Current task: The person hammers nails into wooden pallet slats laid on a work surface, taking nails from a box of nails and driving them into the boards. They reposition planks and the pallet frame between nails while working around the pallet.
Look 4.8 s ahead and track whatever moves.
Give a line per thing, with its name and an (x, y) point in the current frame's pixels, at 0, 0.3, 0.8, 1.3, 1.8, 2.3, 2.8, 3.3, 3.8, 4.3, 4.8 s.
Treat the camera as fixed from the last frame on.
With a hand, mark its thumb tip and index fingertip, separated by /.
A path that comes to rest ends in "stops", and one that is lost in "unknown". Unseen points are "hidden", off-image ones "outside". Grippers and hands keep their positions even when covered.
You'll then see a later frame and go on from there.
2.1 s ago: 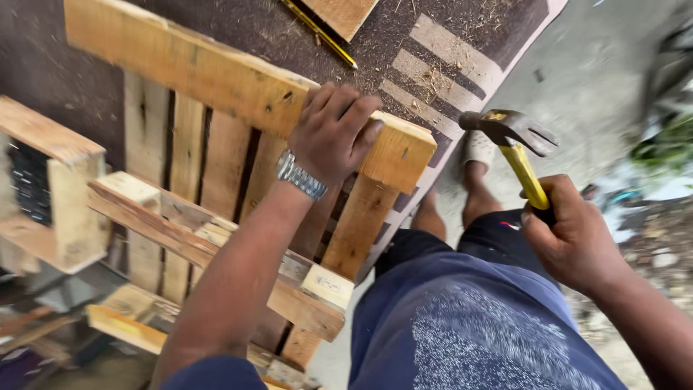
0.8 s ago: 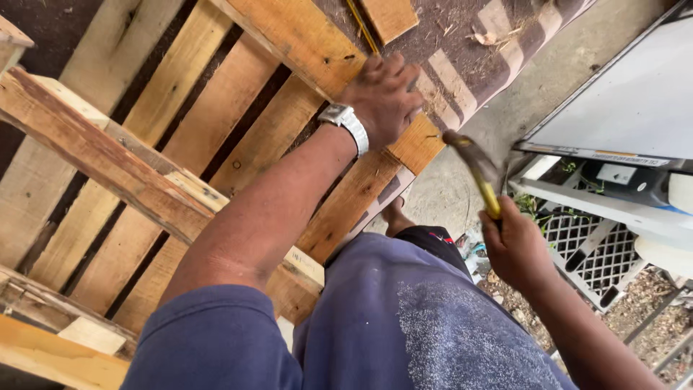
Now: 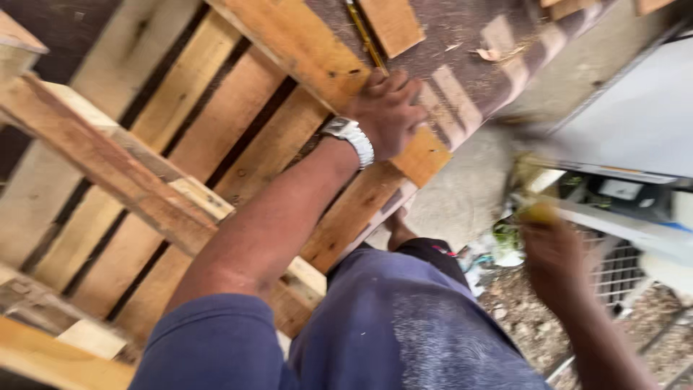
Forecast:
yellow-handled claw hammer: (531, 173) (480, 188) (681, 284) (472, 182) (505, 110) (452, 42) (450, 16) (441, 27) (431, 22) outside outside
long orange-brown wooden plank: (303, 49) (306, 55) (316, 63) (302, 49) (327, 42) (330, 36) (331, 11) outside stops
small bunch of dark nails: hidden hidden hidden hidden (304, 26) (261, 29) (220, 32) (180, 34) outside hidden hidden
left hand: (411, 123)/(411, 121) (406, 128)/(406, 129) (413, 130)/(415, 125) (410, 119)/(409, 118) (312, 33)/(317, 16) outside outside (182, 36)/(167, 25) outside outside outside
right hand: (528, 245)/(522, 249) (503, 236)/(500, 249) (521, 241)/(524, 258) (489, 220)/(499, 226) (516, 142)/(520, 147) (493, 52)/(501, 57) (487, 29)/(502, 30) (478, 37)/(484, 38) (465, 39)/(460, 34) outside outside

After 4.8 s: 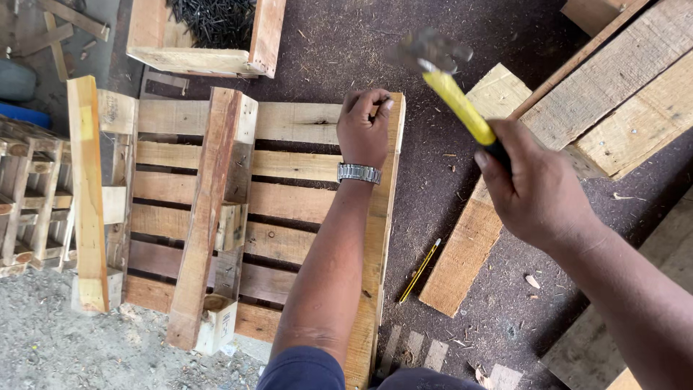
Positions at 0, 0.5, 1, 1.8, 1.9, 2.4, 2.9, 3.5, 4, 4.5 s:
yellow-handled claw hammer: (455, 100) (474, 97) (487, 158) (441, 149) (436, 156) (448, 132) (439, 140) (434, 147) stops
long orange-brown wooden plank: (375, 238) (375, 238) (376, 226) (371, 225) (369, 228) (372, 215) (374, 208) (370, 207) (365, 217) (363, 218)
left hand: (389, 102)/(387, 97) (390, 103)/(389, 100) (399, 133)/(357, 93) (383, 117)/(342, 118) (377, 114)/(341, 121) (378, 119)/(355, 91) (380, 122)/(373, 103) (383, 121)/(376, 104) (390, 118)/(380, 105) (395, 117)/(386, 103)
right hand: (485, 165)/(487, 151) (467, 143)/(473, 134) (489, 205)/(488, 204) (451, 204)/(448, 211) (442, 204)/(435, 210) (448, 182)/(448, 193) (445, 181)/(443, 192) (429, 188)/(426, 196) stops

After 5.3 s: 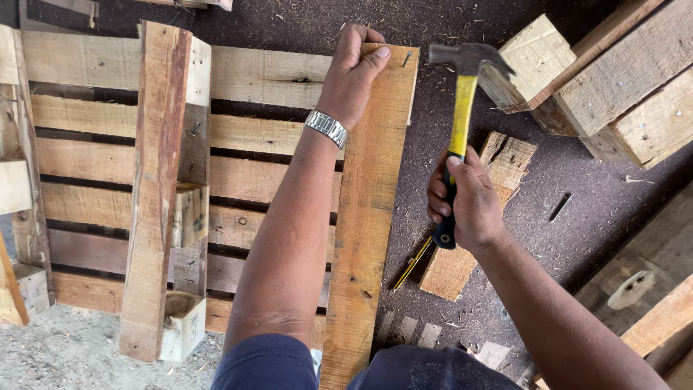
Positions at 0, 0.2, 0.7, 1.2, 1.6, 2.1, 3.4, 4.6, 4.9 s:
yellow-handled claw hammer: (462, 112) (458, 113) (462, 112) (492, 80) (491, 78) (679, 171) (485, 82) (474, 82) (565, 38)
left hand: (385, 49)/(381, 50) (387, 48)/(382, 50) (389, 47)/(384, 49) (395, 41)/(389, 46) (397, 43)/(388, 48) (400, 41)/(389, 46) (364, 27)/(359, 14) (388, 56)/(393, 50) (393, 57)/(397, 52)
right hand: (453, 160)/(447, 165) (451, 161)/(443, 167) (465, 158)/(457, 165) (503, 146)/(509, 141) (512, 140)/(516, 130) (572, 131)/(556, 135) (504, 149)/(515, 149) (495, 148)/(499, 152) (524, 115)/(529, 115)

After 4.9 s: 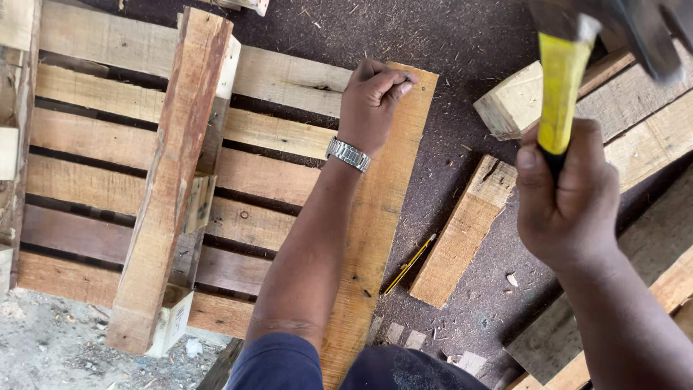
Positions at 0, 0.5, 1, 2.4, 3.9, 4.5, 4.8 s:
yellow-handled claw hammer: (561, 87) (669, 135) (466, 105) (454, 100) (455, 267) (585, 302) outside
small bunch of dark nails: hidden hidden hidden hidden hidden (361, 242) (370, 214)
left hand: (409, 83)/(413, 80) (425, 142)/(354, 91) (425, 150)/(366, 114) (337, 134)/(335, 123) (341, 253)/(351, 243) (365, 240)/(371, 238) (376, 218)/(383, 217)
right hand: (525, 142)/(528, 143) (578, 125)/(566, 142) (503, 161)/(511, 170) (475, 135)/(491, 132) (475, 317)/(471, 313) (558, 328)/(547, 339) (579, 381)/(568, 389)

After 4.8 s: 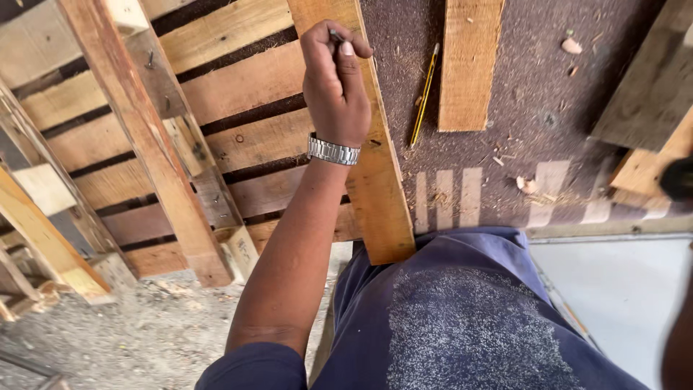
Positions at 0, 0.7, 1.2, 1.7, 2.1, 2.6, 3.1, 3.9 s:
yellow-handled claw hammer: (678, 180) (620, 185) (433, 124) (473, 127) (437, 110) (440, 134) (578, 90) (433, 124)
small bunch of dark nails: (336, 38) (332, 52) (327, 54) hidden hidden hidden hidden hidden
left hand: (345, 40)/(351, 32) (340, 50)/(345, 44) (338, 55)/(339, 53) (361, 75)/(356, 72) (362, 76)/(357, 70) (362, 76)/(357, 71) (367, 118)/(308, 85) (375, 119)/(363, 94)
right hand: outside (615, 121)/(596, 130) (448, 175)/(456, 193) (469, 184)/(472, 197) (449, 179)/(458, 177) (444, 171)/(454, 164) (537, 150)/(525, 166) (429, 174)/(439, 192)

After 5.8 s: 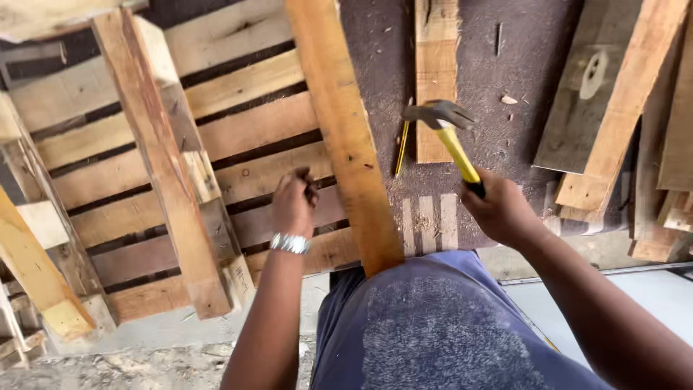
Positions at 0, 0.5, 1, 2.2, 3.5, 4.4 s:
yellow-handled claw hammer: (456, 152) (450, 173) (436, 172) (419, 161) (540, 120) (449, 109)
long orange-brown wooden plank: (338, 108) (338, 108) (338, 108) (344, 99) (352, 112) (362, 144)
small bunch of dark nails: (309, 186) (317, 168) hidden hidden hidden hidden
left hand: (302, 176)/(308, 168) (333, 164)/(327, 158) (349, 140)/(349, 136) (387, 200)/(329, 163) (378, 193)/(358, 184) (401, 322)/(388, 301)
right hand: (458, 188)/(467, 192) (462, 214)/(471, 217) (448, 211)/(458, 215) (448, 208)/(459, 214) (496, 189)/(499, 201) (459, 156)/(467, 147)

